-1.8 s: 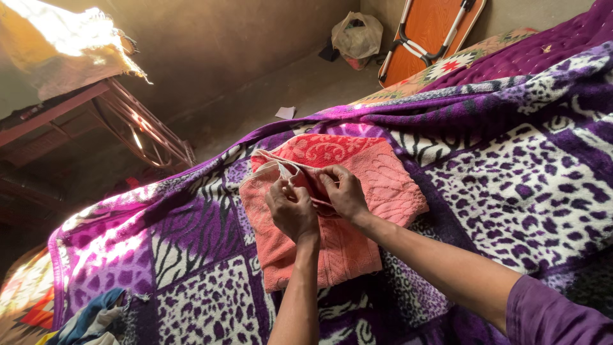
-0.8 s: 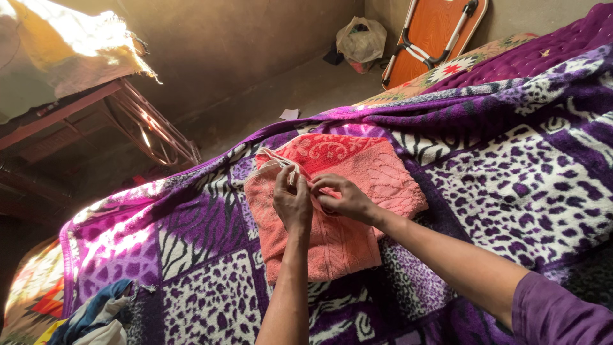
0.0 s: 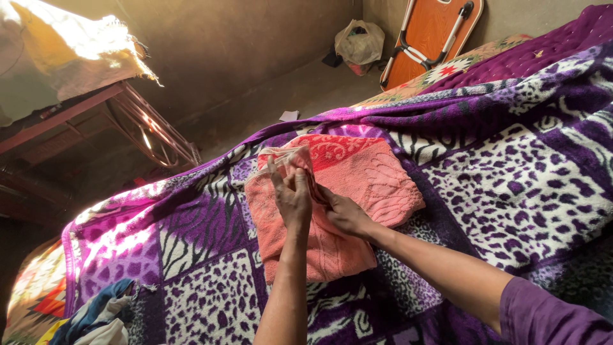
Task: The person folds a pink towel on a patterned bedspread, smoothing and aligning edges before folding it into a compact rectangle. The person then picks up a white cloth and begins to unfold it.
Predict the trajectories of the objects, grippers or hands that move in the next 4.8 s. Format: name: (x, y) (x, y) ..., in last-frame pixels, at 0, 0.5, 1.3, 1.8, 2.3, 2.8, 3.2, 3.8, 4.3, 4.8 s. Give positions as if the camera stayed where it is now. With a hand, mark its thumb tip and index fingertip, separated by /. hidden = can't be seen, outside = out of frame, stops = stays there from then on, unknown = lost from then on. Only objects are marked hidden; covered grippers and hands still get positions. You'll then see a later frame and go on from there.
pink towel with red floral border: (332, 203) (331, 201) (295, 209) (300, 208) (302, 207) (311, 203) (317, 207) (316, 201) (308, 208) (303, 211)
left hand: (299, 173)/(271, 161) (286, 193)/(290, 192) (175, 215)/(176, 212) (209, 204)/(199, 200) (211, 203)/(200, 203) (220, 214)/(208, 192) (211, 227)/(191, 196) (211, 208)/(198, 184) (202, 213)/(197, 193) (209, 217)/(187, 193)
right hand: (325, 206)/(308, 176) (303, 224)/(299, 196) (323, 245)/(316, 220) (227, 263)/(235, 219) (230, 251)/(223, 202) (233, 232)/(212, 194) (210, 232)/(202, 193) (216, 214)/(217, 183) (229, 220)/(227, 191) (225, 227)/(230, 203)

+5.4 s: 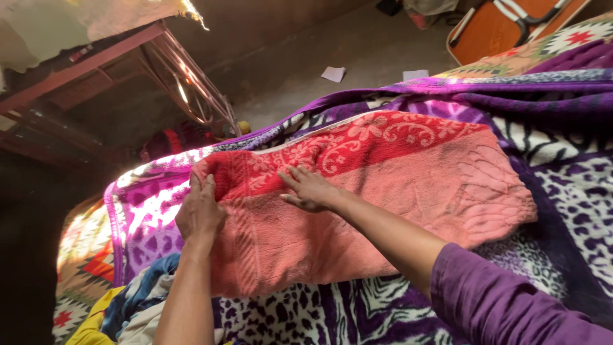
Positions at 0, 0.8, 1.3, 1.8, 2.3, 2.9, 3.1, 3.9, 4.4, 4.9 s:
pink towel with red floral border: (359, 201) (340, 191) (339, 185) (341, 191) (331, 208) (325, 212) (325, 210) (329, 201) (328, 200) (330, 194)
left hand: (214, 203)/(210, 174) (306, 190)/(296, 171) (257, 186)/(241, 173) (252, 192)/(236, 181) (251, 200)/(239, 188) (252, 208)/(247, 187) (254, 207)/(247, 188) stops
right hand: (283, 198)/(281, 171) (306, 196)/(301, 171) (346, 148)/(346, 125) (377, 136)/(382, 126) (389, 170)/(389, 157) (407, 196)/(408, 179) (413, 182)/(412, 157) (453, 118)/(457, 105) (433, 113)/(439, 86) (451, 101)/(455, 87)

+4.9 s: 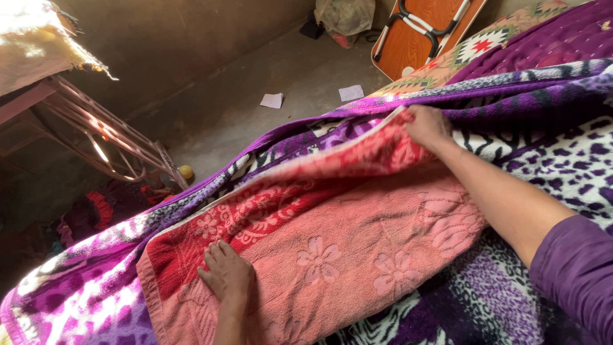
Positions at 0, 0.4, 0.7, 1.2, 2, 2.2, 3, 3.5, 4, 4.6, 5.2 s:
left hand: (232, 259)/(217, 240) (234, 254)/(219, 236) (265, 235)/(260, 220) (307, 220)/(294, 201) (226, 222)/(207, 211) (268, 220)/(253, 204) (262, 200)/(247, 185) (221, 223)/(198, 214) (249, 230)/(231, 216) (264, 233)/(246, 219) (279, 244)/(260, 227)
right hand: (405, 127)/(406, 114) (390, 130)/(406, 105) (334, 198)/(330, 169) (309, 205)/(300, 188) (331, 173)/(336, 149) (282, 219)/(275, 197) (266, 200)/(257, 183) (271, 203)/(269, 179) (265, 234)/(257, 210) (270, 240)/(261, 218) (286, 256)/(274, 232)

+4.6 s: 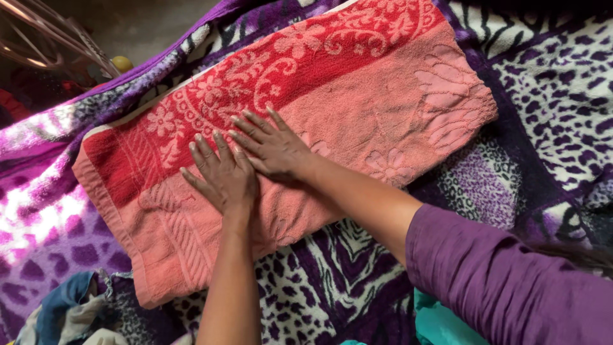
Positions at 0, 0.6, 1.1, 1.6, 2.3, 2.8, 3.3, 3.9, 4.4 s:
pink towel with red floral border: (285, 144) (285, 144) (285, 144) (285, 144) (285, 144) (285, 144) (285, 144) (286, 150) (246, 164)
left hand: (237, 148)/(212, 132) (256, 162)/(231, 141) (257, 166)/(229, 145) (263, 180)/(243, 158) (265, 189)/(241, 171) (305, 176)/(284, 155) (289, 182)/(267, 161) (287, 180)/(265, 160) (253, 162)/(255, 165)
right hand: (245, 157)/(231, 130) (265, 174)/(249, 147) (283, 167)/(271, 138) (311, 165)/(302, 138) (323, 164)/(316, 130) (326, 168)/(318, 135) (410, 101)/(426, 68) (404, 78)/(413, 68) (281, 154)/(278, 135)

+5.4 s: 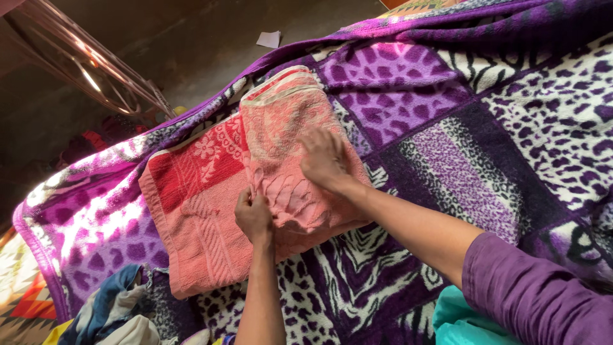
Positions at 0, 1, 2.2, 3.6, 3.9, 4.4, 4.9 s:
pink towel with red floral border: (257, 184) (244, 188) (247, 186) (270, 182) (288, 170) (308, 162) (312, 158)
left hand: (259, 187)/(263, 191) (196, 223)/(193, 225) (209, 211)/(204, 206) (287, 190)/(266, 176) (291, 191)/(270, 176) (289, 192)/(268, 177) (264, 201)/(240, 192)
right hand: (307, 161)/(298, 137) (299, 162)/(305, 124) (298, 168)/(307, 128) (340, 109)/(324, 84) (397, 89)/(383, 69) (444, 88)/(448, 68) (305, 178)/(298, 153)

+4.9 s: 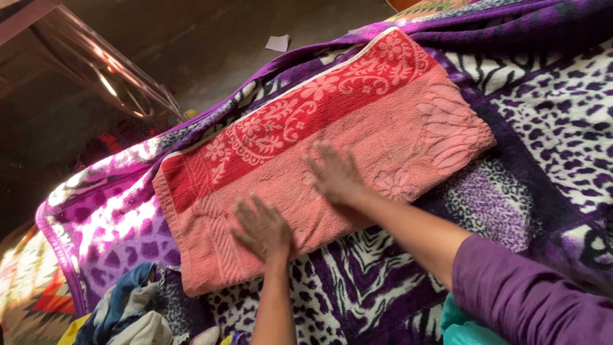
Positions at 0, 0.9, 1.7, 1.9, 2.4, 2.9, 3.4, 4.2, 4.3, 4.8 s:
pink towel with red floral border: (318, 163) (318, 163) (334, 150) (349, 145) (360, 144) (364, 140) (367, 135) (370, 136) (370, 137) (299, 156)
left hand: (272, 203)/(248, 193) (213, 230)/(181, 235) (255, 194)/(234, 182) (303, 181)/(287, 167) (285, 163)/(286, 161) (263, 174)/(254, 166) (261, 144)/(258, 149) (310, 157)/(292, 152) (307, 159)/(284, 151) (230, 160)/(219, 157)
right hand: (312, 180)/(306, 155) (301, 187)/(293, 167) (288, 166)/(294, 153) (296, 148)/(294, 158) (328, 153)/(321, 150) (365, 125)/(356, 118) (390, 119)/(389, 109) (389, 120)/(389, 116) (388, 122)/(387, 115) (333, 125)/(327, 111)

